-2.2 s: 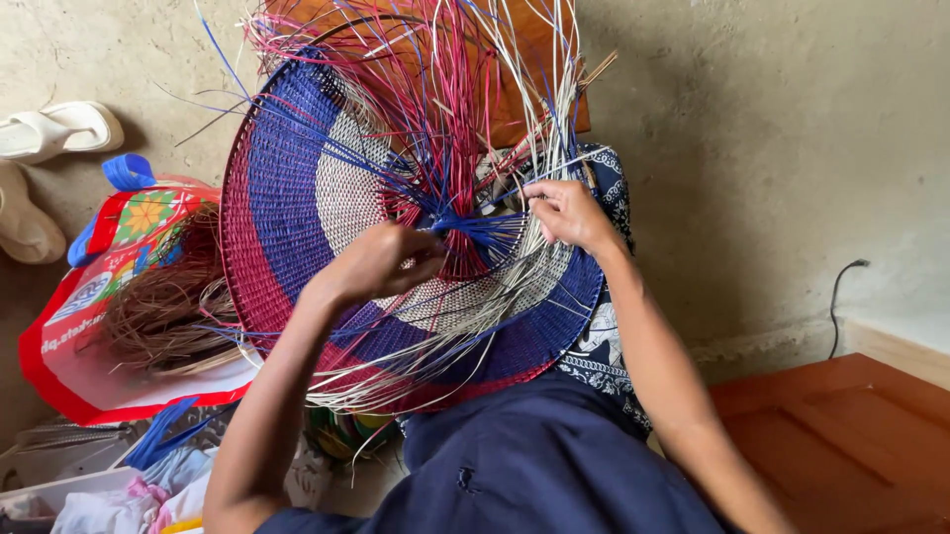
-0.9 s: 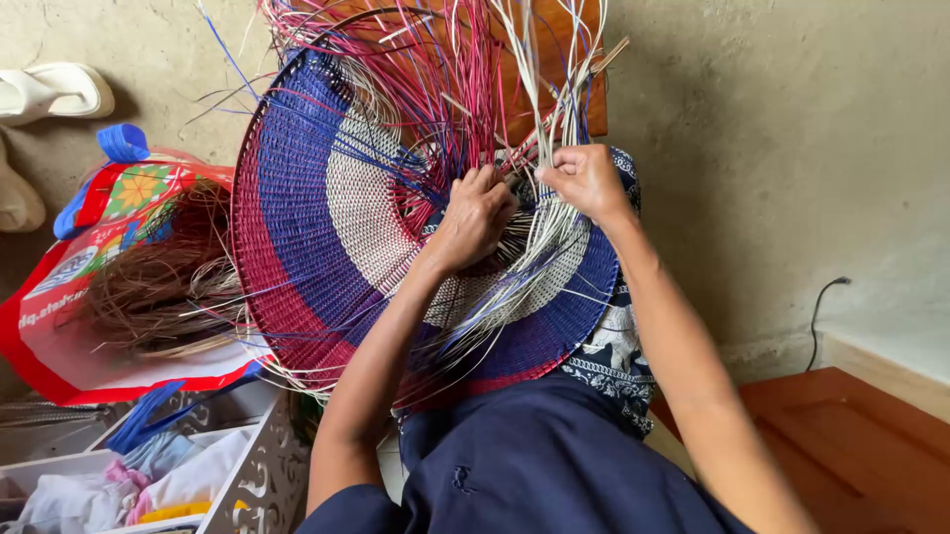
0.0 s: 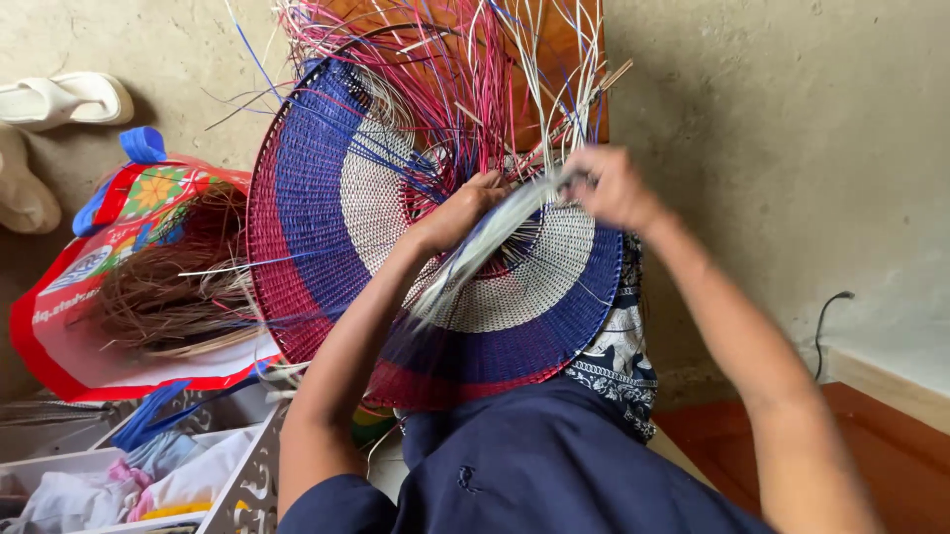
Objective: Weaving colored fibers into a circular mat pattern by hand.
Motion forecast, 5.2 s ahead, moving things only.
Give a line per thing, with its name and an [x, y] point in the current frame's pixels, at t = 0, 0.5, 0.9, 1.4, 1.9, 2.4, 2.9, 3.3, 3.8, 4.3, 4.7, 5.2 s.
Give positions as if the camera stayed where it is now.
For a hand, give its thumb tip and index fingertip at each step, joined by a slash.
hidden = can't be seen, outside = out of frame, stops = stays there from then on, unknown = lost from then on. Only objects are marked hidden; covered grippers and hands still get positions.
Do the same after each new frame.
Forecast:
round woven mat with red, blue and cream bands: [436, 220] [439, 219] [446, 225] [443, 233] [442, 238] [442, 227] [446, 240] [456, 269] [782, 125] [709, 162] [566, 217] [521, 234]
left hand: [512, 221]/[507, 215] [514, 226]/[507, 222] [515, 226]/[510, 221] [508, 229]/[504, 222] [428, 250]/[425, 245] [257, 326]/[233, 317] [294, 362]/[288, 341] [292, 367]/[272, 331] [429, 411]/[417, 359] [495, 341]/[488, 295] [436, 312]/[418, 281] [354, 255]/[339, 197]
right hand: [567, 179]/[567, 180] [649, 82]/[643, 65] [594, 166]/[606, 176] [631, 271]/[631, 260] [603, 263]/[614, 252] [605, 261]/[619, 250] [610, 275]/[628, 256] [526, 453]/[506, 391] outside [694, 309]/[678, 289] [593, 389]/[573, 396] [627, 329]/[631, 307]

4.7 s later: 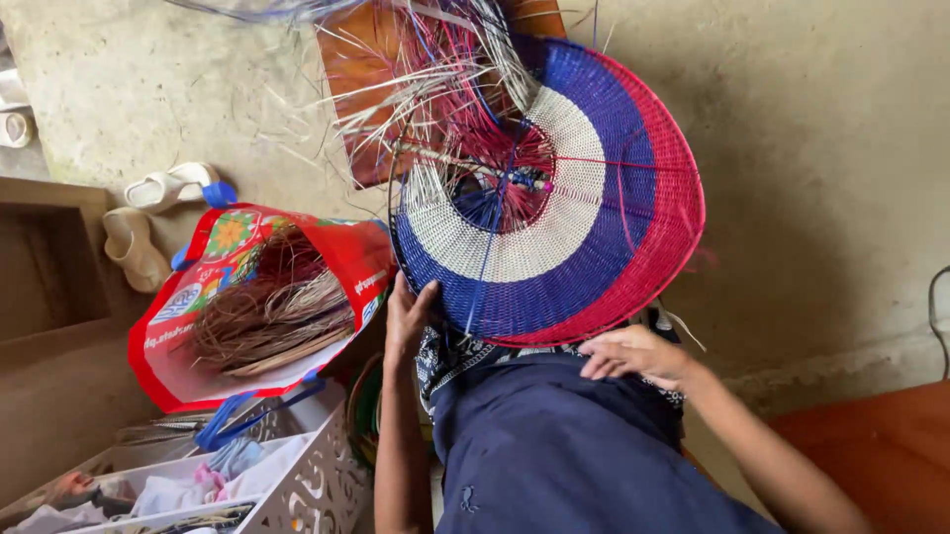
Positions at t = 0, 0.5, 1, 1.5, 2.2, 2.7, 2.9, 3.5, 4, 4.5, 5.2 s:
round woven mat with red, blue and cream bands: [542, 181] [496, 195] [500, 196] [528, 217] [524, 212] [527, 209] [530, 211] [528, 209] [534, 207] [540, 202] [543, 206]
left hand: [436, 281]/[420, 258] [358, 233]/[344, 190] [371, 227]/[334, 211] [451, 325]/[433, 316] [463, 339]/[444, 344] [451, 334]/[439, 337] [450, 334]/[439, 340] [450, 332]/[438, 340] [464, 299]/[443, 307] [540, 191]/[505, 218] [426, 341]/[413, 326]
right hand: [594, 339]/[581, 354] [613, 271]/[614, 251] [581, 280]/[582, 260] [599, 255]/[596, 240] [516, 224]/[524, 203] [539, 207]/[539, 198] [539, 210]/[546, 202] [591, 216]/[581, 231] [557, 214]/[540, 206] [547, 246]/[542, 248] [542, 237]/[540, 238]

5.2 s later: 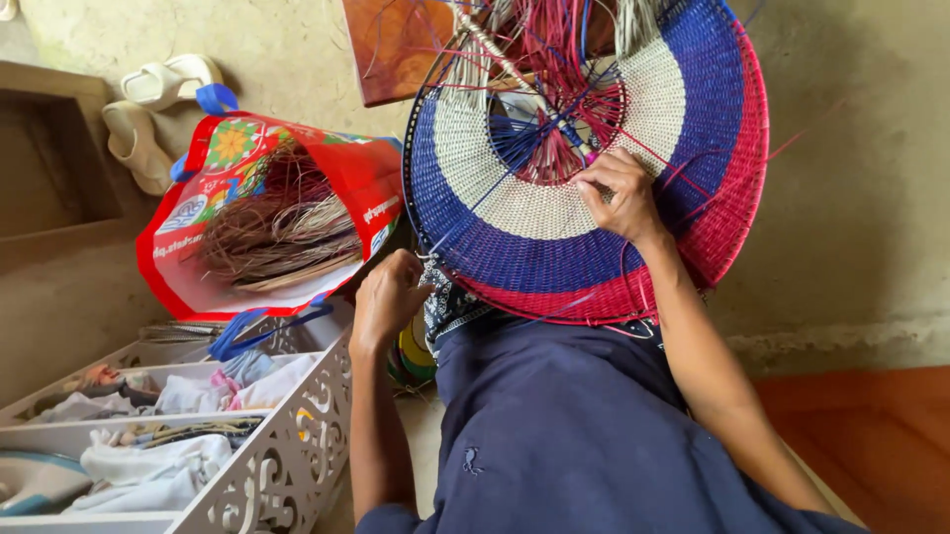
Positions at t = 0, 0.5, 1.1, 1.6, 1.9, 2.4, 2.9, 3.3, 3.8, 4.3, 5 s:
round woven mat with red, blue and cream bands: [582, 145] [582, 144] [581, 141] [587, 137] [587, 142] [602, 136] [591, 136] stops
left hand: [433, 286]/[420, 269] [320, 288]/[324, 279] [483, 166]/[483, 163] [560, 158]/[556, 147] [565, 149]/[560, 151] [558, 125]/[532, 148] [559, 142]/[551, 145] [568, 141]/[559, 141] [572, 140]/[573, 132] [571, 154]/[564, 141] [582, 158]/[570, 156]
right hand: [575, 183]/[573, 183] [574, 180]/[574, 182] [571, 178]/[571, 178] [574, 178]/[588, 184] [575, 176]/[588, 185] [574, 179]/[573, 177] [575, 172]/[579, 176] [577, 176]/[579, 177] [585, 145]/[589, 119] [591, 119]/[593, 129] [611, 106]/[604, 114]

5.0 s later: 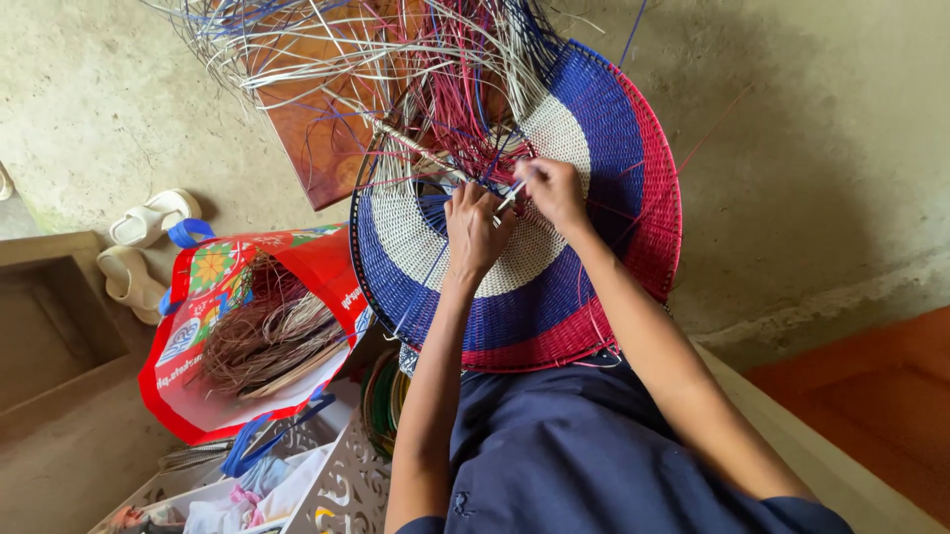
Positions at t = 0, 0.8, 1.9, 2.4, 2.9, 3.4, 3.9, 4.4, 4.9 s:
round woven mat with red, blue and cream bands: [514, 200] [513, 206] [499, 213] [490, 225] [475, 185] [472, 187] [469, 191] [476, 175] [478, 187]
left hand: [511, 215]/[499, 216] [511, 214]/[510, 205] [538, 257]/[539, 240] [411, 311]/[361, 303] [334, 258]/[330, 243] [296, 246]/[293, 222] [289, 258]/[282, 235] [278, 241]/[271, 211] [318, 287]/[337, 272]
right hand: [521, 166]/[518, 173] [519, 186]/[512, 177] [512, 214]/[499, 195] [546, 182]/[538, 174] [655, 104]/[661, 83] outside [641, 13]/[629, 26] outside outside

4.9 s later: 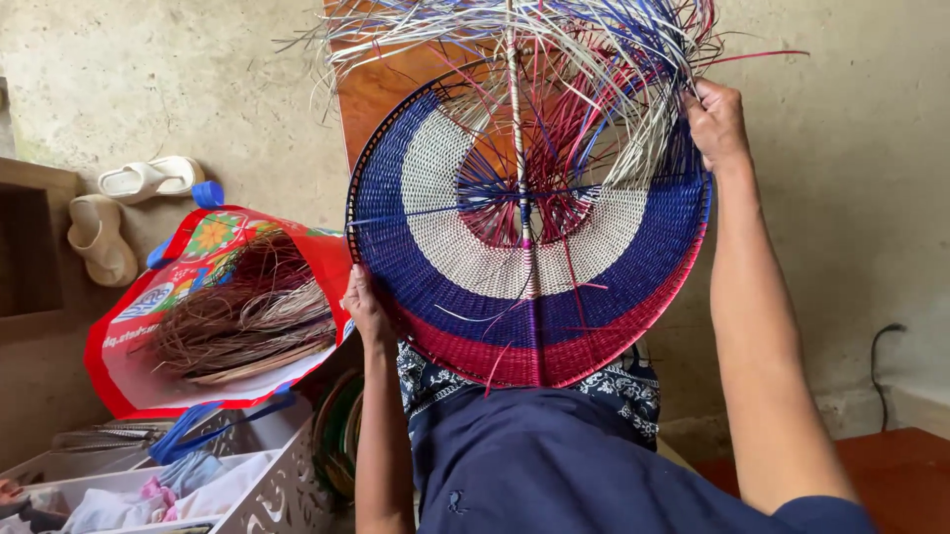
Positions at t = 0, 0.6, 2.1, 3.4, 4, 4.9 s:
round woven mat with red, blue and cream bands: [527, 217] [533, 233] [516, 237] stops
left hand: [355, 268]/[375, 260] [391, 247]/[362, 235] [463, 245]/[463, 235] [522, 246]/[521, 247] [510, 242]/[507, 246] [509, 237]/[504, 240]
right hand: [675, 88]/[672, 100] [668, 124]/[671, 137] [531, 217]/[528, 213] [528, 218]/[526, 213] [524, 216]/[523, 220] [527, 220]/[533, 218]

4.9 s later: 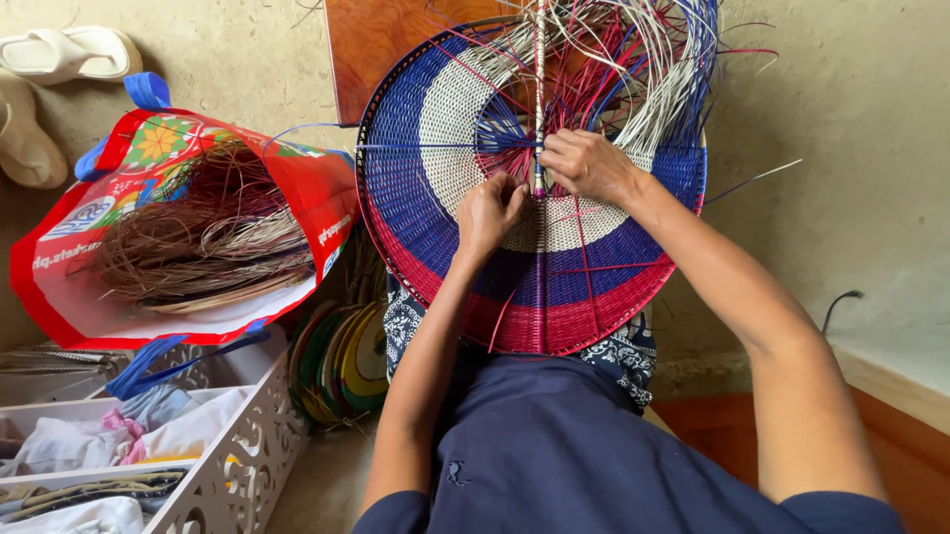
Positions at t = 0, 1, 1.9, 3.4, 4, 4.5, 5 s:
right hand: [544, 168]/[552, 166] [546, 163]/[540, 162] [548, 175]/[547, 169] [560, 184]/[562, 178] [558, 166]/[557, 168] [540, 176]/[542, 159] [546, 175]/[546, 171]

